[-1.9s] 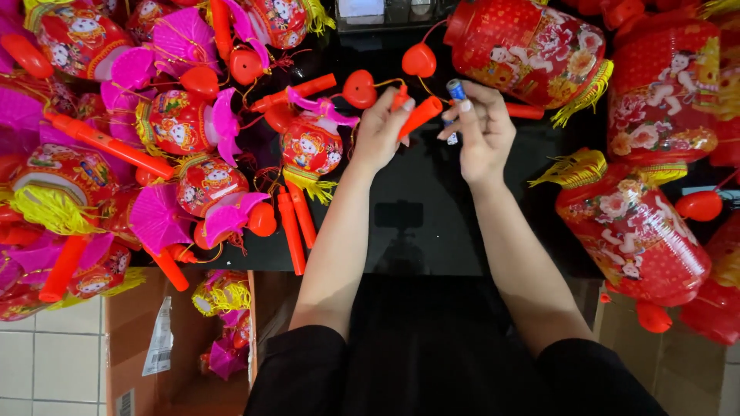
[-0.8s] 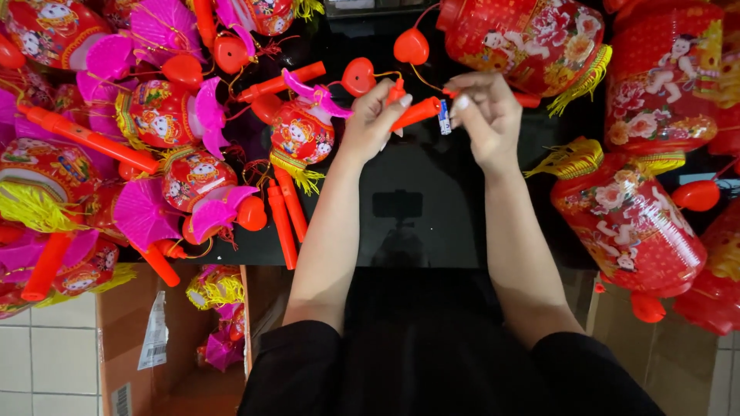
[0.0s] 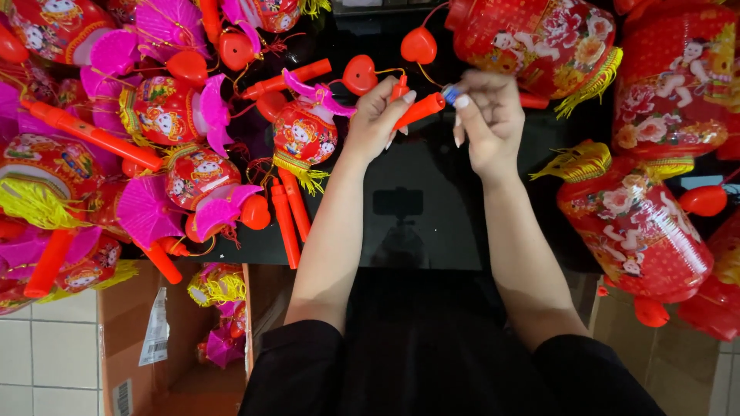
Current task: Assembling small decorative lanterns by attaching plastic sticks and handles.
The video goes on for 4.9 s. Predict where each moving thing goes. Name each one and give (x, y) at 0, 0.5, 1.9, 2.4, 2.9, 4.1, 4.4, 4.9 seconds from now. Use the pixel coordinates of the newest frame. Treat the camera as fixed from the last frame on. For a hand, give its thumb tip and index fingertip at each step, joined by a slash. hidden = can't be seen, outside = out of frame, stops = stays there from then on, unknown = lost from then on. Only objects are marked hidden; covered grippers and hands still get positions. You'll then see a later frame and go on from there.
blue and white battery: (453, 95) (464, 108) hidden hidden hidden hidden hidden hidden
left hand: (412, 94)/(401, 112) (412, 103)/(412, 108) (410, 88)/(411, 73) (416, 85)/(411, 61) (415, 84)/(409, 68) (415, 84)/(413, 66) stops
right hand: (461, 97)/(469, 83) (445, 113)/(457, 95) (414, 108)/(420, 99) (423, 111)/(429, 102) (410, 117)/(426, 102) (416, 113)/(416, 107) (434, 96)/(413, 126) (428, 106)/(419, 112)

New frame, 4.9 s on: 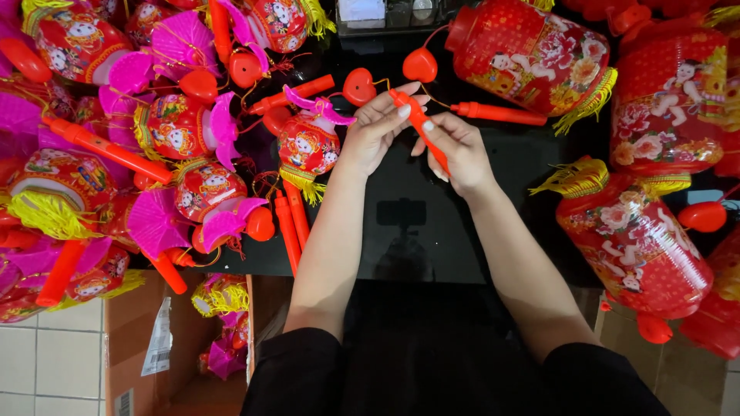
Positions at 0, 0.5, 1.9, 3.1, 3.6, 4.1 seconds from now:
right hand: (427, 123)/(418, 128) (432, 125)/(416, 139) (415, 134)/(419, 125) (431, 129)/(418, 134) (421, 131)/(416, 129) (417, 132)/(421, 122)

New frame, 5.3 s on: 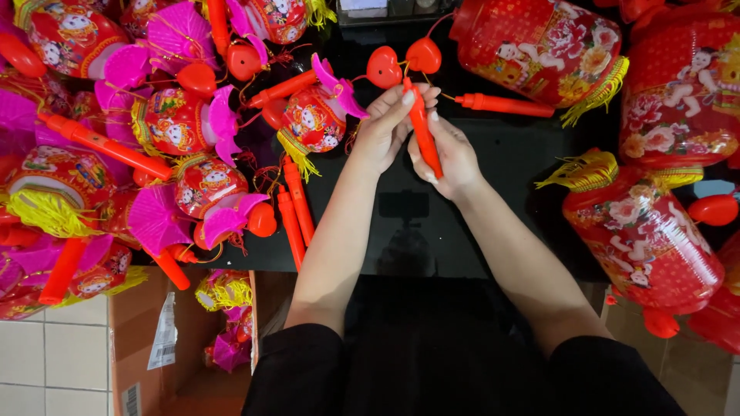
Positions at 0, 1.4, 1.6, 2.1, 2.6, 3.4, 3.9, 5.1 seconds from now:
small red lantern with pink roof and yellow tassel: (313, 119) (313, 119) (313, 119) (313, 119) (313, 119) (431, 179) (392, 115) (389, 102)
red plastic lantern handle tube: (423, 132) (426, 133) (427, 133) (427, 134) (426, 131) (545, 134) (499, 93) (464, 104)
left hand: (412, 95)/(426, 84) (418, 96)/(430, 92) (417, 95)/(430, 92) (417, 97)/(429, 93) (414, 99)/(430, 83) (387, 85)/(417, 78) (384, 106)/(403, 83) (389, 119)/(399, 78)
right hand: (434, 114)/(411, 128) (431, 115)/(412, 125) (431, 115)/(413, 127) (430, 115)/(412, 127) (430, 121)/(417, 124) (587, 132)/(530, 99) (527, 75)/(485, 80) (481, 85)/(448, 98)

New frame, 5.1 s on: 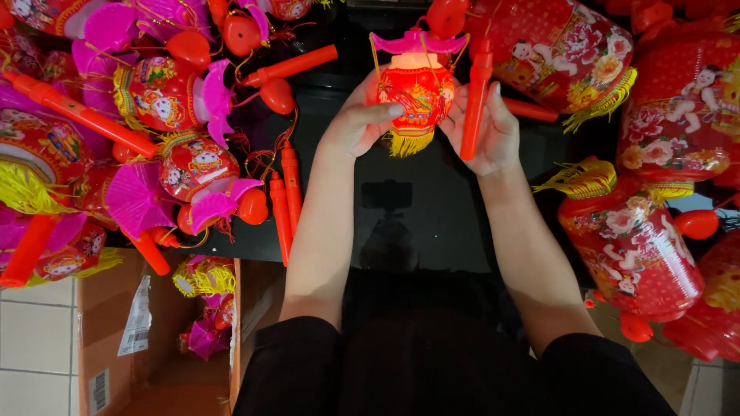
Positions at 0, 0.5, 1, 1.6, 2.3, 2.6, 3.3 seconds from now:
small red lantern with pink roof and yellow tassel: (414, 94) (415, 92) (415, 92) (418, 92) (452, 162) (446, 215) (419, 232)
red plastic lantern handle tube: (475, 102) (466, 101) (465, 102) (464, 101) (505, 114) (483, 171) (468, 214)
left hand: (399, 110)/(409, 69) (397, 105)/(408, 71) (394, 107)/(406, 74) (399, 107)/(409, 73) (436, 213)/(444, 128) (399, 209)/(444, 195) (399, 226)/(412, 237)
right hand: (495, 84)/(459, 94) (484, 85)/(455, 87) (477, 92)/(457, 85) (476, 89)/(468, 87) (488, 141)/(492, 117) (484, 204)/(488, 180) (461, 247)/(461, 233)

